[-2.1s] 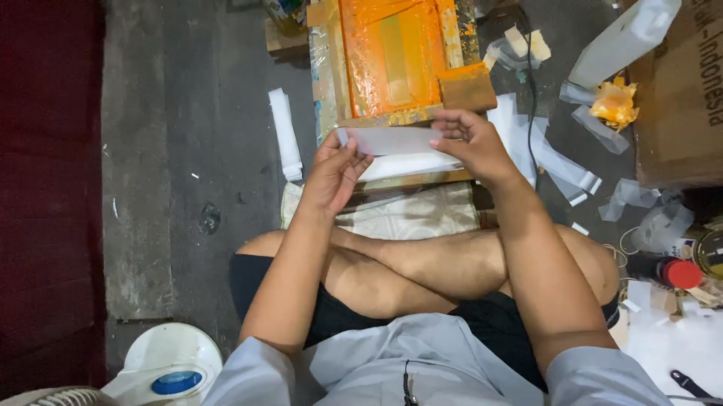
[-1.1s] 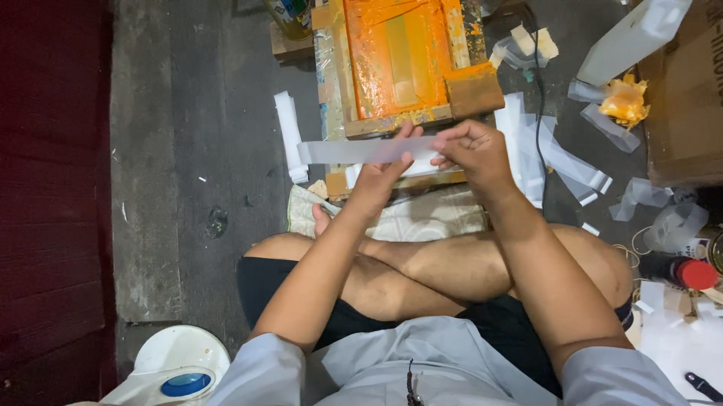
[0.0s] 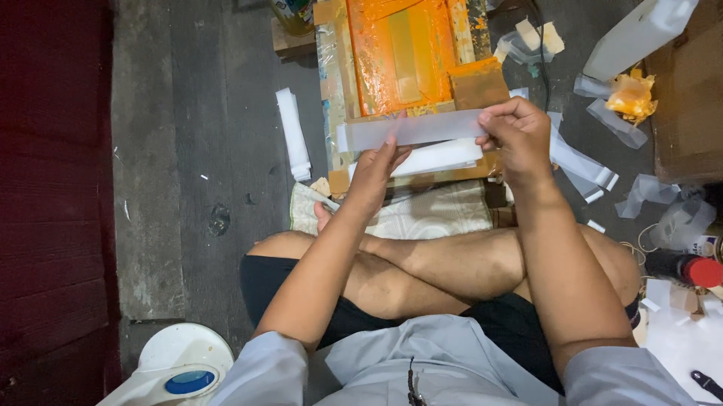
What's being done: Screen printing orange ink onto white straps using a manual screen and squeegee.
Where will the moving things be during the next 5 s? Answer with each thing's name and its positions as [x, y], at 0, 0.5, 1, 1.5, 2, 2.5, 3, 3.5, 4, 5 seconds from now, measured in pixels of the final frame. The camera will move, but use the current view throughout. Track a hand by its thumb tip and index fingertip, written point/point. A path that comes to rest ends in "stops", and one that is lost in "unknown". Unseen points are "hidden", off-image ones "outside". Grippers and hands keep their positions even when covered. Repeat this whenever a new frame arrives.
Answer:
translucent white strap: [411, 130] [436, 116] [456, 123] [472, 151] [450, 133] [416, 119] [420, 119] [425, 115] [420, 114] [417, 112]
left hand: [392, 132]/[415, 137] [368, 127]/[387, 128] [380, 132]/[401, 140] [426, 161]/[431, 162] [384, 138]/[391, 136] [355, 127]/[362, 128] [357, 131]/[359, 126] [353, 128]/[355, 122] [348, 122]/[355, 121] [353, 118]/[347, 98]
right hand: [485, 117]/[490, 115] [512, 102]/[516, 101] [462, 132]/[455, 89] [430, 151]/[412, 125] [453, 130]/[437, 107] [479, 114]/[466, 91] [477, 116]/[477, 108] [491, 110]/[492, 103] [494, 110]/[490, 105] [486, 116]/[492, 100]

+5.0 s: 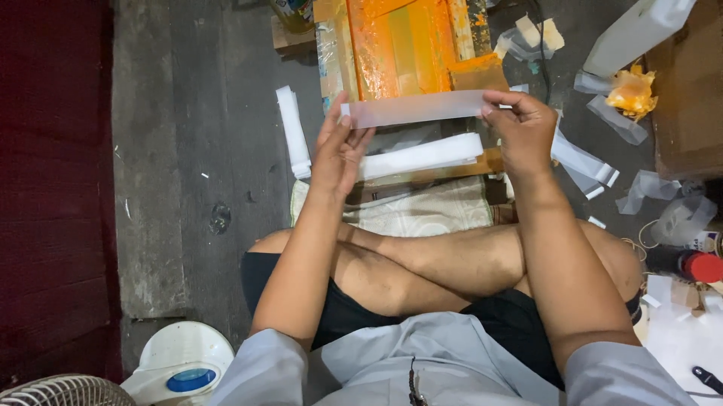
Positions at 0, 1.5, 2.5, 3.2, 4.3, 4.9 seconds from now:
translucent white strap: [415, 108] [416, 124] [463, 148] [415, 138] [360, 183] [364, 160]
wooden printing screen with orange ink: [403, 45] [403, 45] [403, 45] [403, 45] [403, 45] [393, 7]
wooden squeegee: [478, 76] [478, 76] [478, 76] [478, 76] [466, 94] [477, 22]
left hand: [350, 115]/[344, 95] [363, 123]/[367, 102] [408, 157]/[403, 150] [362, 161]/[361, 152] [333, 212]/[352, 184] [345, 194]/[361, 164]
right hand: [483, 112]/[489, 95] [482, 122]/[493, 108] [408, 163]/[404, 163] [479, 123]/[473, 125] [448, 127]/[446, 84] [453, 67]/[460, 29]

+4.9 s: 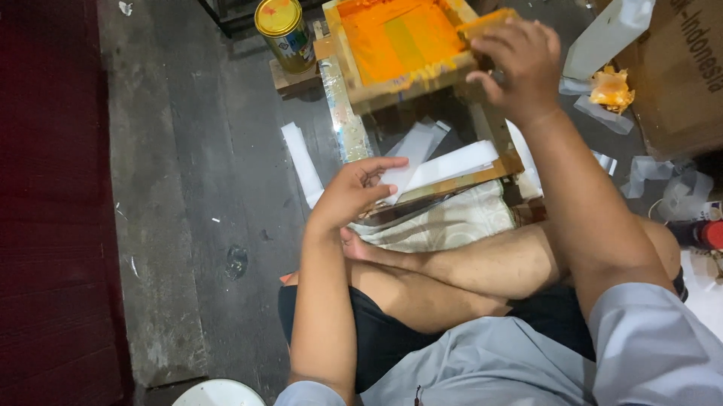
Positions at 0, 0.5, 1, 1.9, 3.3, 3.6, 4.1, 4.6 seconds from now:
translucent white strap: [407, 160] [403, 112] [428, 95] [411, 90] hidden hidden hidden hidden
wooden printing screen with orange ink: [398, 36] [390, 15] [390, 19] [392, 20] [393, 67] [389, 72] stops
wooden squeegee: [488, 34] hidden hidden hidden [472, 88] [463, 99] [418, 53] [389, 67]
left hand: [392, 194]/[404, 165] [416, 157]/[404, 132] [454, 154]/[437, 135] [442, 150]/[422, 128] [376, 152]/[357, 131] [378, 160]/[358, 136] stops
right hand: [469, 74]/[475, 41] [475, 13]/[483, 4] [473, 13]/[483, 5] [474, 20]/outside [453, 129]/[445, 96] [449, 138]/[437, 90] [413, 58]/[398, 51] [382, 72]/[380, 72]

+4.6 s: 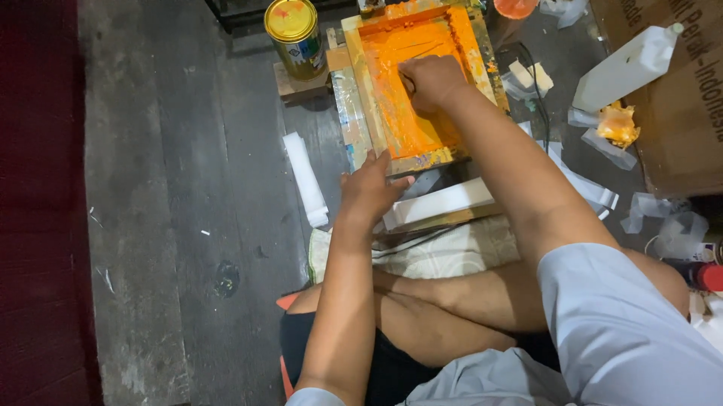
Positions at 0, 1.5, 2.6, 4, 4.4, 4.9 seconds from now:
wooden squeegee: [423, 81] [420, 82] [426, 78] [429, 83] [423, 86] [467, 143]
right hand: [418, 87]/[417, 87] [414, 92]/[414, 82] [416, 88]/[416, 80] [418, 85]/[424, 80] [417, 92]/[414, 89] [467, 147]/[454, 129]

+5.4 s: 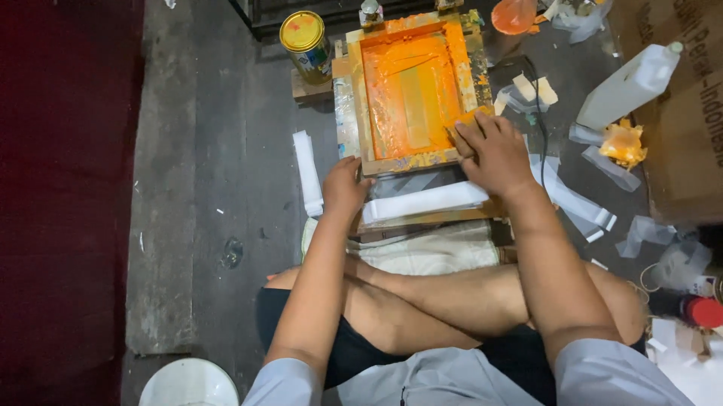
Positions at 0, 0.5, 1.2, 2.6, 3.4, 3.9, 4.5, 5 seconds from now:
translucent white strap: hidden hidden [415, 157] [406, 165] [440, 169] [422, 159] [397, 150] [389, 150]
wooden printing screen with orange ink: [411, 94] [407, 93] [406, 78] [405, 92] [413, 100] stops
wooden squeegee: [471, 131] [476, 130] [489, 97] [468, 128] [473, 123] stops
left hand: [373, 181]/[359, 160] [373, 179]/[359, 162] [398, 180]/[403, 160] [361, 168]/[362, 161] [402, 183]/[398, 172] [378, 173]/[377, 162] [356, 162]/[352, 150] [371, 156]/[369, 148]
right hand: [466, 159]/[457, 128] [455, 161]/[454, 136] [458, 136]/[474, 104] [467, 158]/[454, 126] [402, 173]/[413, 190] [437, 149]/[433, 141] [461, 134]/[455, 125] [459, 136]/[453, 132]

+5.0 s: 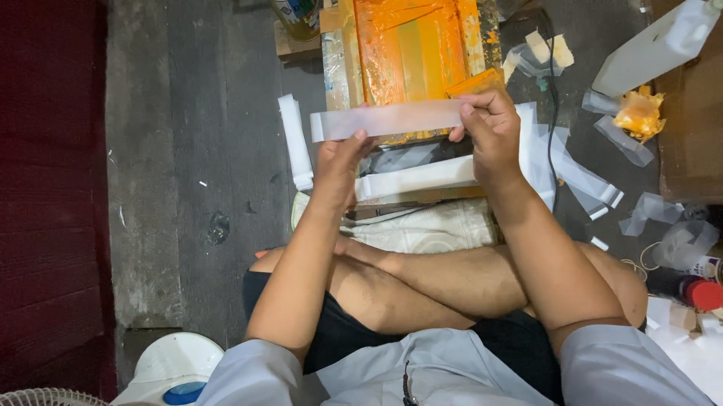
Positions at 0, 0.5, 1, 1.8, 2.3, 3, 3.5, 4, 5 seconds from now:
translucent white strap: [387, 120] [392, 145] [380, 158] [388, 142] [419, 126] [438, 117] [437, 110] [435, 113] [429, 113]
left hand: [367, 126]/[366, 116] [419, 142]/[407, 97] [408, 138]/[407, 96] [389, 133]/[393, 91] [389, 128]/[389, 89] [387, 129]/[393, 90] [376, 123]/[394, 103] [369, 124]/[371, 131] [355, 122]/[362, 119]
right hand: [467, 103]/[461, 97] [425, 135]/[421, 128] [416, 147]/[411, 140] [463, 112]/[460, 107] [496, 100]/[499, 92] [515, 95]/[517, 88] [515, 94]/[519, 87] [510, 95]/[512, 89] [503, 99]/[497, 95]

